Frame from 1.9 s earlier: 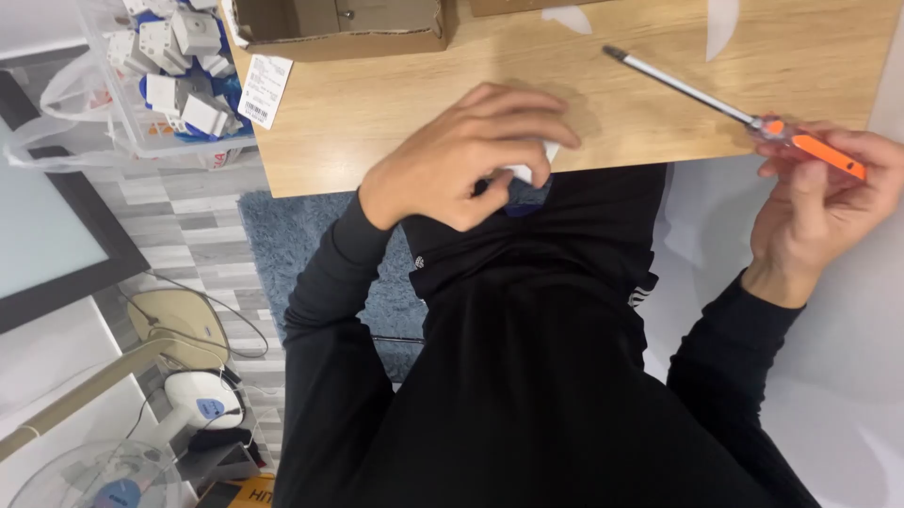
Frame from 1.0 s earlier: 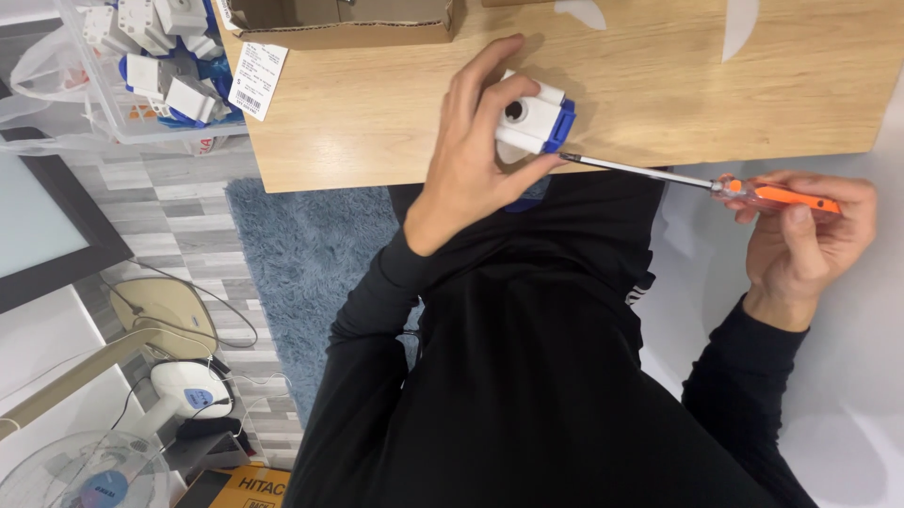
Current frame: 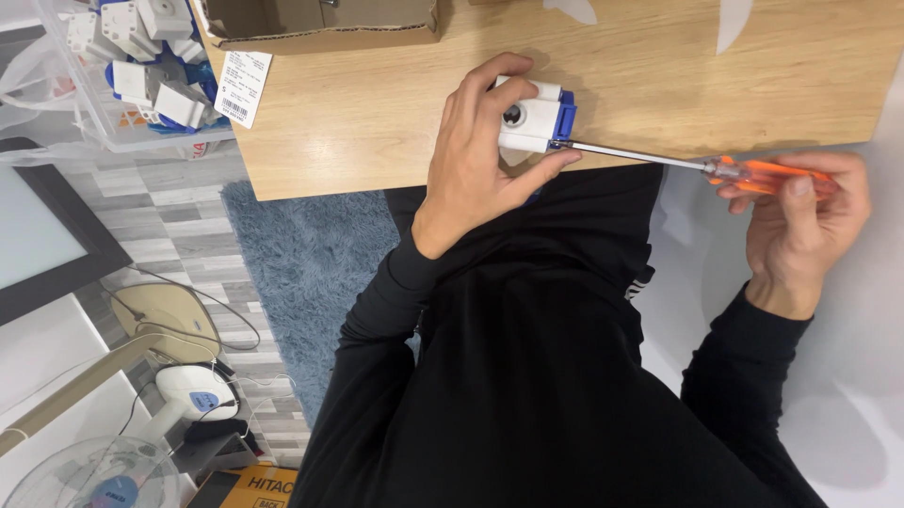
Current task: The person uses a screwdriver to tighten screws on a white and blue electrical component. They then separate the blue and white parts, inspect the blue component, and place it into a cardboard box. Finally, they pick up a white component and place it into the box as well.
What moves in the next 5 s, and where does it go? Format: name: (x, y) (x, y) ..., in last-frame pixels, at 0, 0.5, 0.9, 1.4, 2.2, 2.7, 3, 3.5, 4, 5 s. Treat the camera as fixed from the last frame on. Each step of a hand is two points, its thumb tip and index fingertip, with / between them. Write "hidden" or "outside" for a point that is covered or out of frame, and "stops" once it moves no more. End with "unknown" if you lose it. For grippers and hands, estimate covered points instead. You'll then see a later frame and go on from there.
right hand: (796, 172)/(788, 165) (796, 174)/(786, 170) (795, 176)/(767, 181) (747, 200)/(792, 174) (778, 166)/(744, 175) (779, 176)/(744, 163) (754, 196)/(775, 177) (757, 193)/(760, 177) (769, 170)/(755, 168) (785, 155)/(753, 171)

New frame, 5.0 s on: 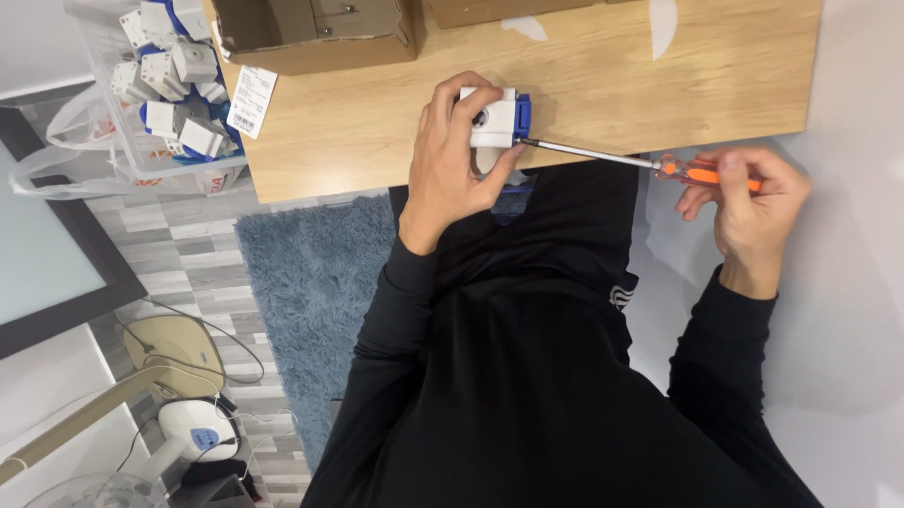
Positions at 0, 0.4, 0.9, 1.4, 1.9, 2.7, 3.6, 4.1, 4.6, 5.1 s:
orange-handled screwdriver: (650, 165) (655, 167) (655, 173) (657, 174) (661, 177) (677, 180) (696, 166) (672, 174) (657, 170) (651, 172)
small metal screw: hidden (522, 150) (523, 159) (527, 157) (525, 151) (405, 69) (356, 33) (328, 11) stops
left hand: (521, 144)/(497, 93) (522, 143)/(497, 93) (522, 145)/(500, 97) (524, 146)/(501, 96) (525, 149)/(503, 97) (398, 66)/(390, 65) (535, 163)/(509, 98) (527, 144)/(515, 107) (528, 147)/(521, 113) (533, 153)/(523, 112)
right hand: (725, 148)/(703, 166) (701, 185)/(729, 166) (706, 190)/(725, 177) (708, 193)/(730, 173) (706, 196)/(719, 184) (728, 200)/(745, 190) (773, 181)/(787, 172) (750, 186)/(764, 175) (735, 181)/(745, 168) (725, 170)/(717, 166)

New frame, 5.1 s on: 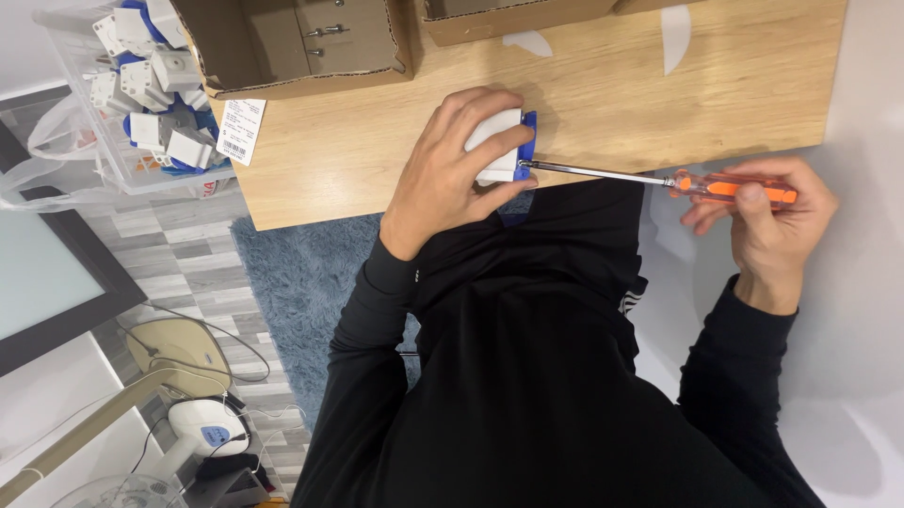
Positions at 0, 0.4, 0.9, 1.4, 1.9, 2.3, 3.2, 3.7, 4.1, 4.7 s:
right hand: (743, 182)/(733, 174) (723, 194)/(735, 172) (730, 178)/(713, 180) (740, 194)/(716, 161) (716, 199)/(745, 173) (711, 193)/(734, 173) (732, 189)/(718, 167) (708, 201)/(728, 166) (720, 198)/(743, 177) (727, 203)/(753, 177)

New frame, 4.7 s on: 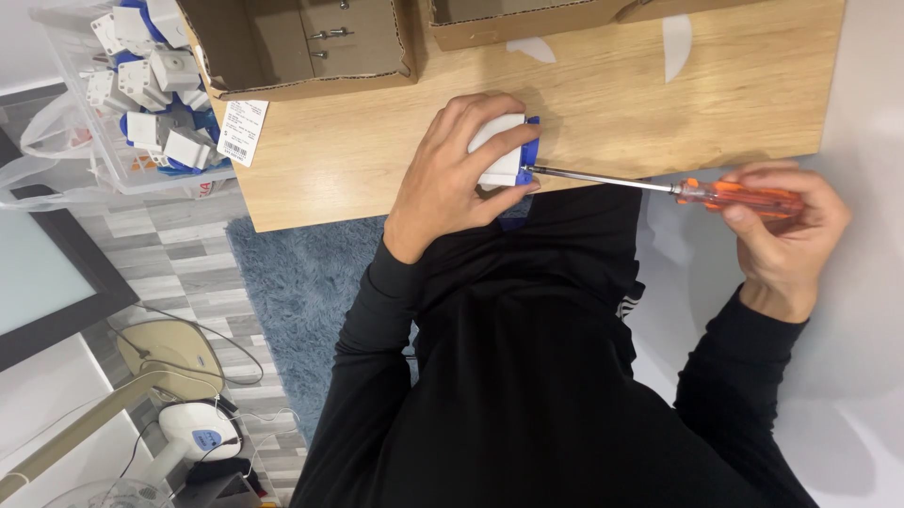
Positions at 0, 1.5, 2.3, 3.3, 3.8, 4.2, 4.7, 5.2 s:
orange-handled screwdriver: (668, 189) (666, 189) (669, 189) (688, 187) (703, 181) (716, 170) (700, 179) (678, 180)
small metal screw: (528, 168) (529, 169) (527, 168) (452, 120) (385, 83) (326, 51) stops
left hand: (538, 175)/(535, 130) (540, 176)/(535, 129) (545, 182)/(535, 130) (464, 134)/(445, 128) (464, 125)/(441, 120) (541, 177)/(511, 111) (538, 165)/(511, 140) (532, 167)/(529, 146)
right hand: (726, 209)/(750, 184) (724, 203)/(727, 187) (725, 216)/(740, 212) (751, 216)/(765, 212) (760, 218)/(777, 209) (799, 187)/(810, 173) (790, 192)/(796, 182) (762, 192)/(771, 180)

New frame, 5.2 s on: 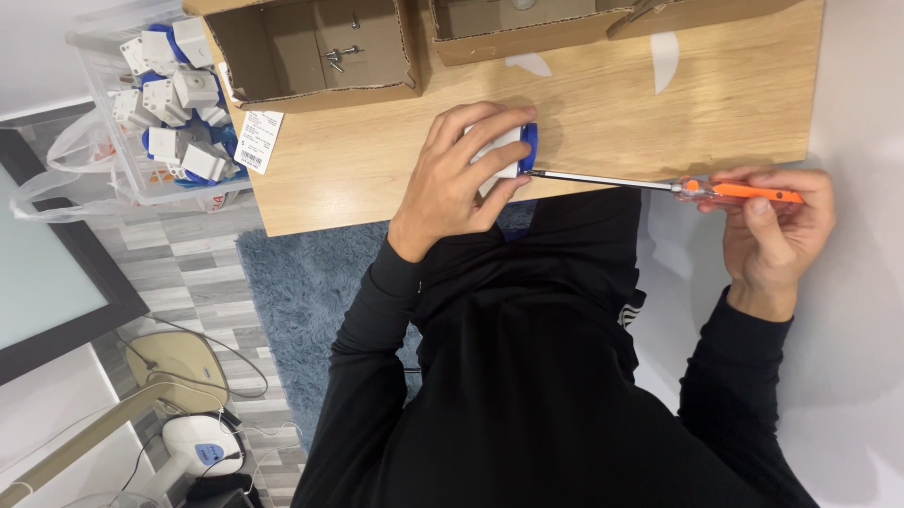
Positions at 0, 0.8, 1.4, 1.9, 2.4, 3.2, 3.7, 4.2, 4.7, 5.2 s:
right hand: (752, 196)/(761, 185) (742, 188)/(730, 185) (703, 212)/(729, 188) (719, 188)/(715, 187) (726, 181)/(703, 188) (717, 195)/(714, 186) (723, 180)/(705, 187) (731, 190)/(704, 180) (708, 209)/(719, 174) (703, 209)/(725, 193)

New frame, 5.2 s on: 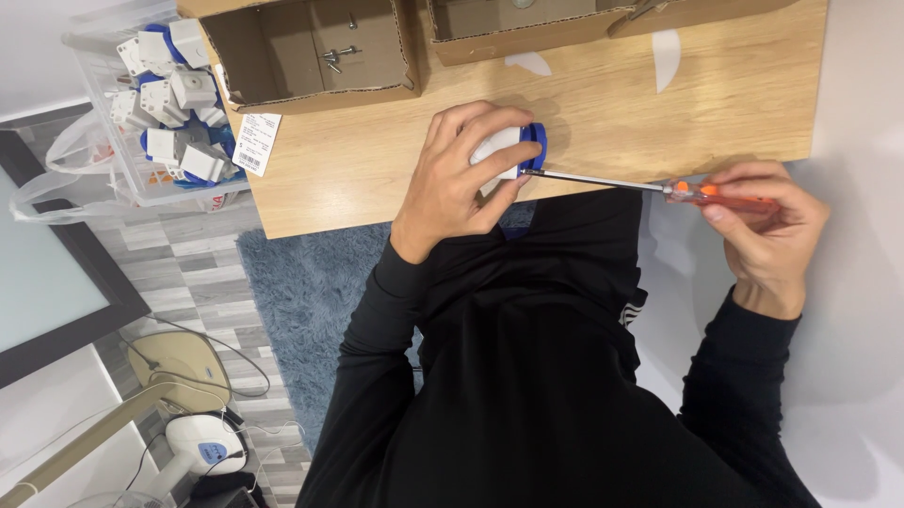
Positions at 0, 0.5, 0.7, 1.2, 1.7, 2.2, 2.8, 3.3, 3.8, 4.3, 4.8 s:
orange-handled screwdriver: (660, 188) (659, 189) (659, 189) (658, 188) (660, 185) (660, 186) (658, 190) (670, 190) (684, 186) stops
small metal screw: hidden hidden (526, 171) (526, 172) (526, 170) (524, 169) (522, 168) (528, 169) (425, 121) (302, 63) (302, 63)
left hand: (525, 169)/(536, 152) (527, 170)/(536, 152) (524, 170)/(536, 152) (521, 171)/(532, 154) (522, 167)/(529, 153) (524, 167)/(530, 152) (524, 165)/(530, 151) (531, 167)/(527, 151) (517, 166)/(509, 153) (479, 196)/(475, 199) (624, 379)/(616, 379)
right hand: (703, 208)/(725, 192) (704, 207)/(720, 190) (698, 217)/(723, 179) (707, 205)/(723, 194) (695, 210)/(721, 170) (705, 206)/(720, 193) (735, 175)/(708, 182) (731, 209)/(733, 196) (748, 207)/(750, 193) stops

